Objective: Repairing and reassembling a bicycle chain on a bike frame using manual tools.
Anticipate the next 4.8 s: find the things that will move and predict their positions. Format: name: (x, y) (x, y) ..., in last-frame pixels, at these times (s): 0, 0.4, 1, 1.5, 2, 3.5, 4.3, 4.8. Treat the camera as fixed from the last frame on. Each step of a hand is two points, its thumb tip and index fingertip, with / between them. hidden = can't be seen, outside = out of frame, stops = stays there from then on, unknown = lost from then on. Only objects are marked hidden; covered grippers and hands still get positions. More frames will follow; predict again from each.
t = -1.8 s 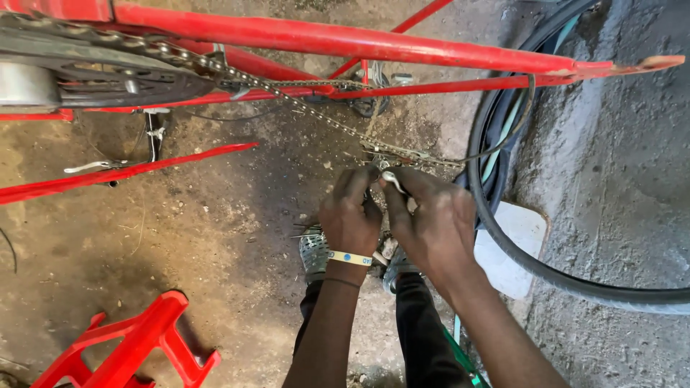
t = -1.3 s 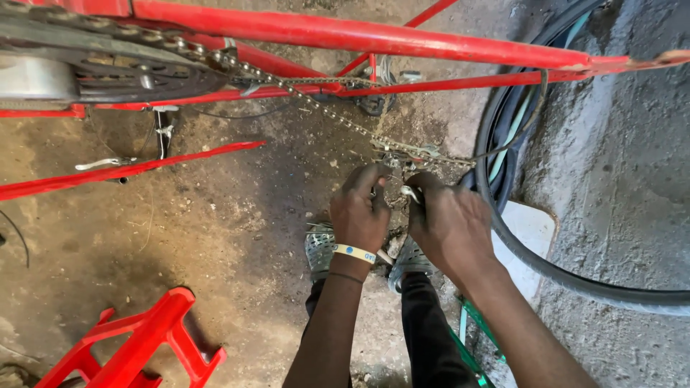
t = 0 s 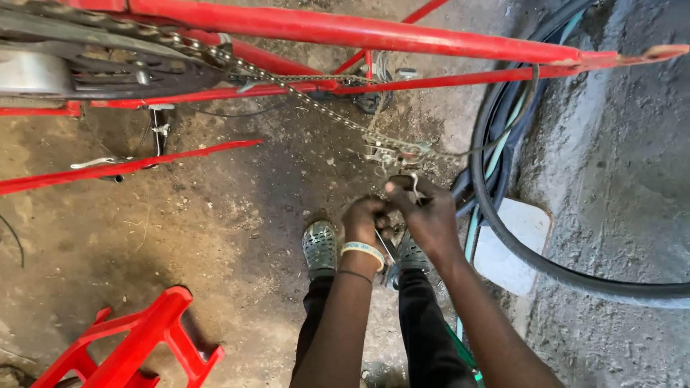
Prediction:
bicycle chain: (315, 105) (315, 105) (315, 105) (315, 105) (315, 105) (316, 101) (331, 101) (316, 115)
silver rear derailleur: (395, 154) (395, 154) (395, 154) (409, 159) (418, 155) (383, 159) (395, 164) (391, 187)
gear cable with grey housing: (524, 112) (524, 112) (524, 112) (525, 121) (526, 118) (529, 117) (519, 125) (537, 126)
small silver ring spanner: (415, 186) (420, 195) (426, 179) (440, 181) (441, 166) (485, 185) (505, 215) (481, 200)
flat silver spanner: (385, 247) (350, 205) (374, 195) (388, 264) (341, 281) hidden (389, 231) (382, 247)
left hand: (385, 203)/(384, 200) (371, 192)/(368, 187) (391, 188)/(398, 182) (378, 217)/(384, 231) (291, 255)/(295, 250) (400, 161)/(366, 135) (403, 176)/(379, 148) (392, 189)/(377, 178)
right hand: (390, 186)/(391, 182) (402, 193)/(395, 192) (404, 178)/(404, 182) (411, 173)/(420, 173) (422, 155)/(433, 152) (447, 178)/(459, 169) (475, 227)/(469, 198) (462, 211)/(461, 191)

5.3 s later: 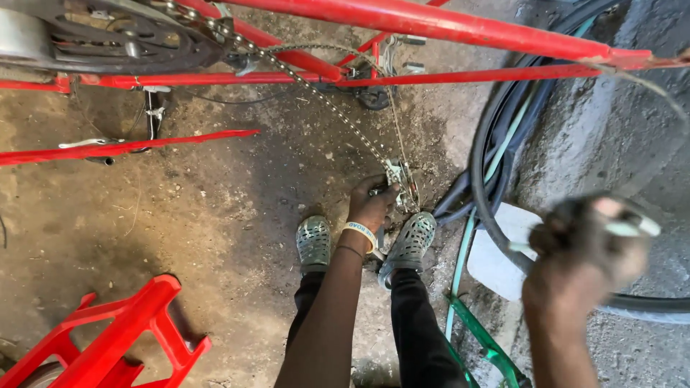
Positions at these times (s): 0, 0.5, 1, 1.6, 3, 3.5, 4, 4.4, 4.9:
bicycle chain: (327, 103) (327, 103) (348, 105) (312, 95) (312, 95) (312, 95) hidden hidden hidden
silver rear derailleur: (399, 181) (393, 182) (413, 185) (415, 144) (415, 144) (415, 144) hidden hidden hidden
gear cable with grey housing: (677, 110) (637, 129) (607, 142) (585, 148) (689, 133) (689, 133) hidden hidden hidden
small silver ring spanner: (631, 227) (546, 226) (497, 225) (643, 258) hidden outside outside outside hidden
flat silver spanner: (379, 237) (367, 234) (371, 246) (354, 192) outside outside outside outside hidden
left hand: (399, 185)/(392, 181) (388, 185)/(381, 177) (388, 190)/(390, 188) (371, 191)/(369, 185) outside outside outside outside unknown

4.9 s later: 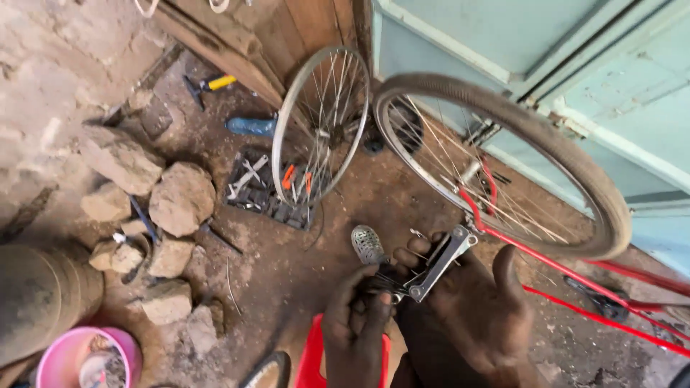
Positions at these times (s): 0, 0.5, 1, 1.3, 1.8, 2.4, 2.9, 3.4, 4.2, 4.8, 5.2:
small silver ring spanner: (431, 264) (259, 18) (150, 68) (149, 106) (221, 176) (271, 214) (288, 210) (289, 212) (293, 205) (278, 193) (278, 193)
flat silver spanner: (442, 264) (288, 43) (171, 92) (155, 126) (221, 183) hidden hidden hidden (295, 209) (265, 185) (265, 185)
chain breaker tool with red handle: hidden hidden hidden hidden hidden (269, 203) (279, 202) (287, 202) (272, 208) (246, 205) (203, 195)
left hand: (384, 291)/(377, 264) (286, 141)/(282, 118) (145, 98)/(159, 104) (117, 129)/(131, 132) (223, 193)/(225, 197) (253, 212)/(255, 206) (294, 203)/(288, 193) (296, 203)/(291, 195) (270, 209)/(267, 212) (243, 213)/(242, 208) (191, 196)/(197, 194)
right hand: (507, 245)/(435, 234) (336, 1)/(280, 14) (189, 78)/(178, 73) (152, 123)/(164, 116) (214, 184)/(217, 187) (277, 206)/(279, 209) (289, 207)/(288, 213) (289, 210)/(290, 215) (289, 212)/(294, 214) (260, 204)/(250, 207) (228, 202)/(223, 204)

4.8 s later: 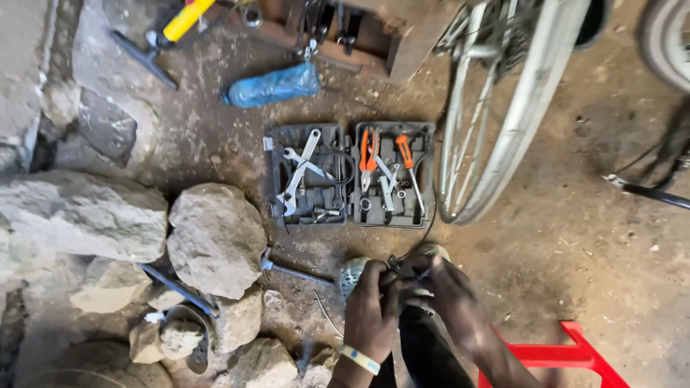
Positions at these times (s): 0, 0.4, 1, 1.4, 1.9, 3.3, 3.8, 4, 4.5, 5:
chain breaker tool with red handle: (403, 269) outside hidden hidden hidden hidden hidden hidden hidden hidden
left hand: (396, 282)/(392, 274) outside unknown
right hand: (431, 257)/(404, 265) outside unknown

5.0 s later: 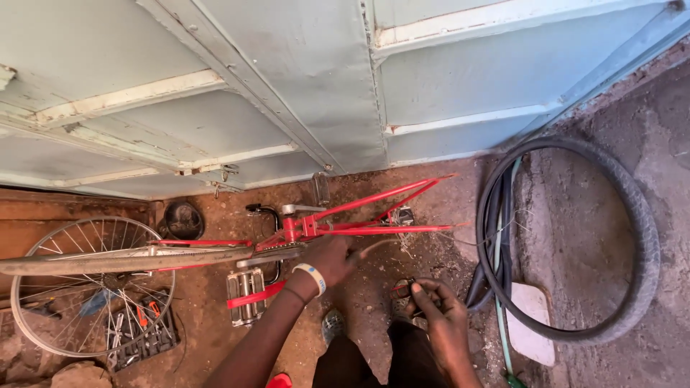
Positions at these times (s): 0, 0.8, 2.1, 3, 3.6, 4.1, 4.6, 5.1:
bicycle chain: (370, 248) (283, 244) (363, 221) (361, 221) (354, 224) (351, 223) (351, 225) (362, 209)
chain breaker tool with red handle: (410, 291) (309, 277) (358, 248) (349, 245) (347, 241) (350, 245) (346, 243) (356, 238)
left hand: (361, 255)/(350, 264) (292, 255)/(305, 256) (352, 236)/(356, 234) (349, 240)/(361, 234) (343, 238)/(344, 240) (341, 240)/(338, 243) (342, 239)/(335, 245) (354, 231)/(363, 227)
right hand: (415, 291)/(412, 287) (311, 271)/(310, 273) (356, 253)/(359, 254) (351, 252)/(351, 256) (350, 249)/(350, 251) (351, 249)/(350, 256) (346, 251)/(347, 255) (355, 251)/(354, 257)

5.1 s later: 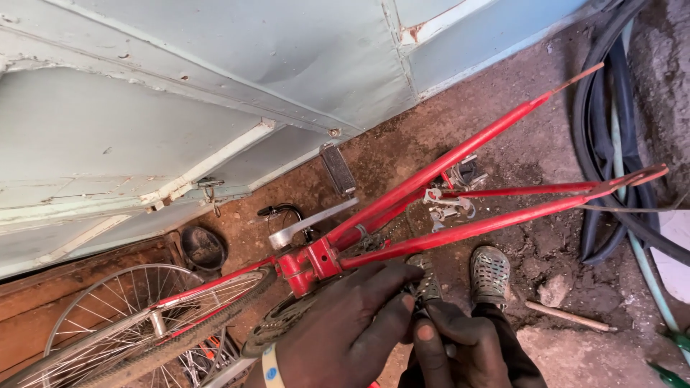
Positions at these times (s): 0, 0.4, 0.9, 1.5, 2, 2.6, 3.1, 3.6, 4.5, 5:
bicycle chain: (420, 287) (432, 278) (421, 282) (383, 266) (393, 272) (412, 271) (402, 262) (405, 261) (386, 255) (396, 255)
chain breaker tool with red handle: (416, 299) (428, 295) (424, 295) (405, 289) (414, 296) (413, 306) (414, 289) (410, 287) (397, 282) (412, 280)
left hand: (408, 300)/(422, 267) (420, 293)/(446, 279) (401, 298)/(436, 276) (359, 281)/(404, 276) (367, 290)/(406, 273) (388, 287)/(420, 263) (380, 278)/(422, 261) (380, 277)/(415, 251) (367, 268)/(401, 272) (375, 275)/(406, 256)
right hand: (421, 323)/(424, 337) (429, 327)/(438, 317) (443, 327)/(459, 301) (451, 354)/(478, 358) (459, 378)/(476, 381) (440, 353)/(461, 355) (416, 325)/(450, 308) (436, 310)/(428, 304) (404, 308)/(432, 277) (455, 286)/(412, 317)

